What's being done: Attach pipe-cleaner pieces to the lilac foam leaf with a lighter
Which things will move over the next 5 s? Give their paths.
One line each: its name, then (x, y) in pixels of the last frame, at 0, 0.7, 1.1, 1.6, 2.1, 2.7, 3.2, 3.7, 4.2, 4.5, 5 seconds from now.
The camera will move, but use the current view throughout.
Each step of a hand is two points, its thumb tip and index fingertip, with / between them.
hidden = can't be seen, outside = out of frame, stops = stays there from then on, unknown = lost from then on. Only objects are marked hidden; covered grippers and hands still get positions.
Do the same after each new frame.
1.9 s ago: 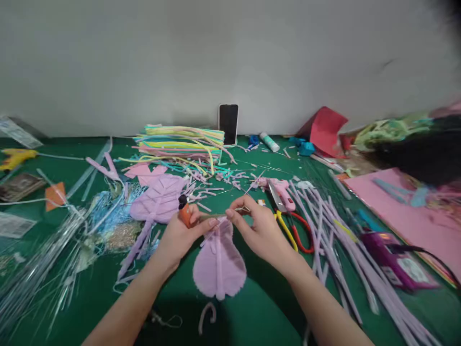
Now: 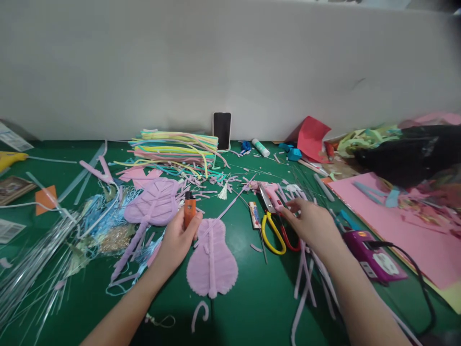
orange lighter: (189, 210) (184, 210) (168, 210) (171, 214) (167, 213) (181, 214) (187, 216) (178, 214) (183, 216) (187, 215) (190, 217)
teal pipe cleaner: hidden (214, 170) (245, 156) (199, 224) (194, 232) (203, 234) (207, 242) (205, 233) (207, 240) (211, 239) (204, 245)
left hand: (202, 213)/(198, 221) (194, 211)/(192, 222) (186, 209)/(173, 224) (195, 215)/(177, 229) (199, 215)/(175, 228) (209, 227)/(184, 233) (213, 235)/(189, 237) (208, 225)/(183, 232) (214, 234)/(186, 237) (211, 225)/(190, 234) (210, 232)/(194, 238)
right hand: (282, 207)/(285, 208) (219, 169)/(219, 170) (260, 157)/(266, 163) (200, 227)/(206, 227) (191, 233)/(198, 232) (208, 227)/(208, 225) (213, 230)/(215, 230) (213, 225)/(205, 217) (205, 226)/(202, 224) (207, 222)/(207, 223) (212, 230)/(208, 229)

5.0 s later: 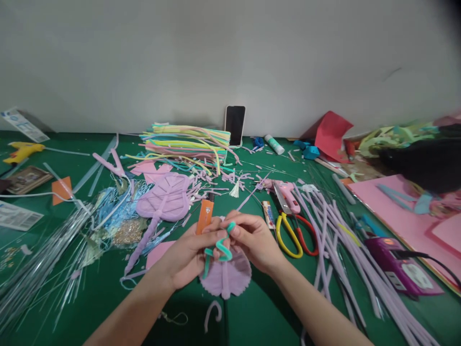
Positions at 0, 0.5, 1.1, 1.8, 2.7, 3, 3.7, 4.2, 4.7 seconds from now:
orange lighter: (205, 214) (200, 212) (197, 212) (197, 213) (220, 214) (224, 217) (230, 218) (232, 216) (238, 217)
teal pipe cleaner: (222, 245) (223, 237) (221, 237) (227, 235) (228, 224) (230, 231) (245, 240) (236, 245) (234, 242)
left hand: (228, 232)/(210, 236) (228, 230)/(202, 232) (222, 223)/(197, 229) (228, 223)/(203, 231) (218, 222)/(221, 215) (223, 223)/(227, 217) (228, 225)/(234, 222) (229, 224)/(234, 225) (238, 226)/(236, 218)
right hand: (231, 230)/(225, 229) (236, 227)/(222, 225) (232, 230)/(219, 212) (226, 226)/(226, 227) (241, 213)/(239, 214) (239, 214)/(236, 209) (240, 207)/(237, 212) (242, 207)/(223, 211) (248, 207)/(223, 221)

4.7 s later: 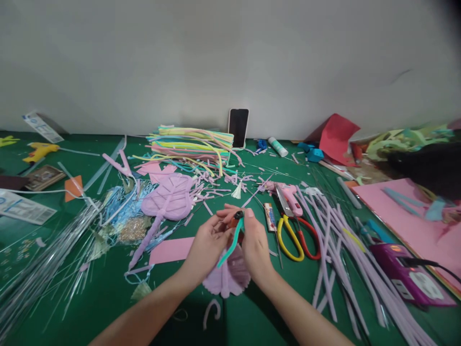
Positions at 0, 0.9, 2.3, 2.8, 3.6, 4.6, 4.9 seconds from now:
orange lighter: (238, 217) (264, 205) hidden (228, 208) (227, 215) (233, 221) (247, 210)
teal pipe cleaner: (234, 241) (255, 223) hidden (225, 215) (224, 230) (224, 239) (231, 226)
thin wire with lilac fuzzy tip: hidden hidden (219, 193) (222, 173) (219, 164) (230, 169) (233, 166)
left hand: (238, 226)/(237, 218) (234, 222)/(234, 222) (197, 211)/(197, 213) (226, 216)/(222, 214) (230, 221)/(221, 228) (237, 224)/(226, 233) (219, 212)/(222, 219)
right hand: (248, 208)/(223, 221) (269, 198)/(256, 216) unknown

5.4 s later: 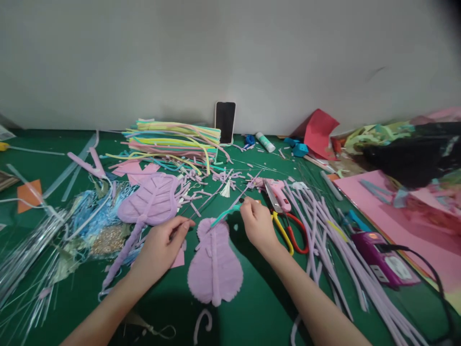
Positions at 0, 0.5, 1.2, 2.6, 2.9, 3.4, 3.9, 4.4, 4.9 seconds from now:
orange lighter: (237, 208) (237, 206) hidden (237, 209) (238, 209) (211, 214) (213, 220) (217, 221) (217, 224)
teal pipe cleaner: (226, 213) (220, 215) (220, 212) (219, 215) (219, 214) (204, 218) (200, 223) (202, 231) (201, 239)
thin wire with lilac fuzzy tip: (216, 194) (218, 200) (214, 194) (216, 198) (216, 197) (196, 175) (204, 166) (200, 193) (203, 189)
left hand: (192, 223)/(196, 227) (197, 228)/(197, 233) (195, 222)/(195, 230) (198, 224)/(197, 232) (196, 223)/(197, 232) (205, 220)/(203, 220) (203, 221)/(197, 230) (208, 228)/(198, 235) (210, 231)/(197, 239)
right hand: (244, 202)/(247, 215) (234, 204)/(243, 199) (233, 202)/(237, 214) (232, 208)/(241, 203) (230, 208)/(236, 206) (212, 224)/(207, 225) (207, 229)/(205, 220) (203, 232)/(214, 229) (205, 231)/(217, 233)

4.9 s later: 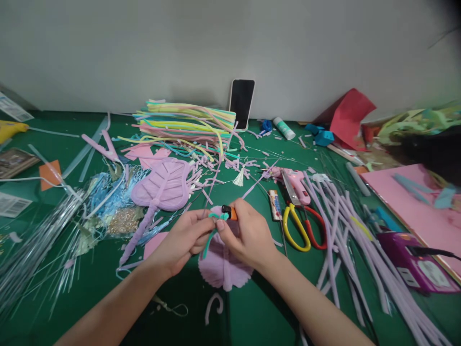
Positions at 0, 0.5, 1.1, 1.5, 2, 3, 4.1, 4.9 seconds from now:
orange lighter: (230, 212) (231, 213) (231, 214) (231, 218) (229, 220) (252, 196) (255, 191) (260, 187)
teal pipe cleaner: (214, 227) (214, 228) (214, 230) (212, 237) (212, 240) (235, 220) (239, 211) (242, 207)
thin wire with lilac fuzzy tip: (217, 175) (221, 173) (222, 173) (228, 177) (230, 176) (224, 174) (234, 187) (238, 188)
left hand: (223, 219)/(210, 226) (226, 221)/(209, 227) (226, 222)/(211, 229) (228, 224)/(209, 232) (228, 226)/(211, 233) (205, 205)/(207, 215) (212, 213)/(209, 225) (213, 215)/(210, 225)
right hand: (218, 219)/(230, 222) (218, 219)/(232, 222) (218, 219)/(232, 224) (218, 222)/(233, 227) (222, 222)/(232, 229) (249, 200)/(251, 200) (253, 191)/(261, 189) (257, 189)/(265, 186)

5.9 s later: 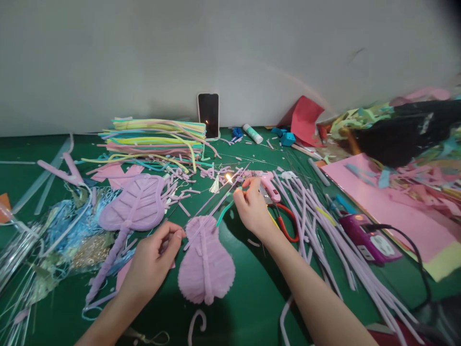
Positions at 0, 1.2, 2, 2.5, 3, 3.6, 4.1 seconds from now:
orange lighter: (241, 191) (248, 187) (252, 185) (251, 184) (252, 183) (249, 185) (233, 201)
teal pipe cleaner: (225, 210) (230, 205) (234, 201) (233, 201) (234, 201) (231, 204) (215, 223)
right hand: (239, 191)/(245, 187) (246, 187)/(252, 184) (250, 185)/(256, 184) (250, 184)/(256, 183) (251, 184)/(258, 182) (248, 187)/(254, 185) (230, 201)/(236, 198)

